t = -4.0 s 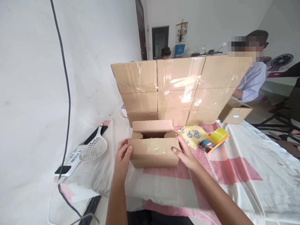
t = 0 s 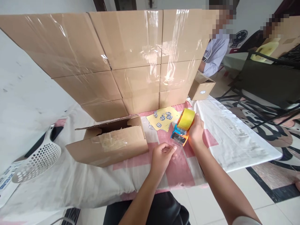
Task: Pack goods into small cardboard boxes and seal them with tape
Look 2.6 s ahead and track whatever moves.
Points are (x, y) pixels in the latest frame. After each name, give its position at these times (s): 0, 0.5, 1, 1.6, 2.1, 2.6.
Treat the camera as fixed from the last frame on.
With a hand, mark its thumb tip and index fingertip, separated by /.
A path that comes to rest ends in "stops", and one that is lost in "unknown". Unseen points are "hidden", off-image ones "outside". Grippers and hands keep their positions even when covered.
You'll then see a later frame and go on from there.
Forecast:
right hand: (198, 112)/(189, 120) (197, 113)/(190, 119) (190, 115)/(186, 120) (199, 115)/(193, 123) unknown

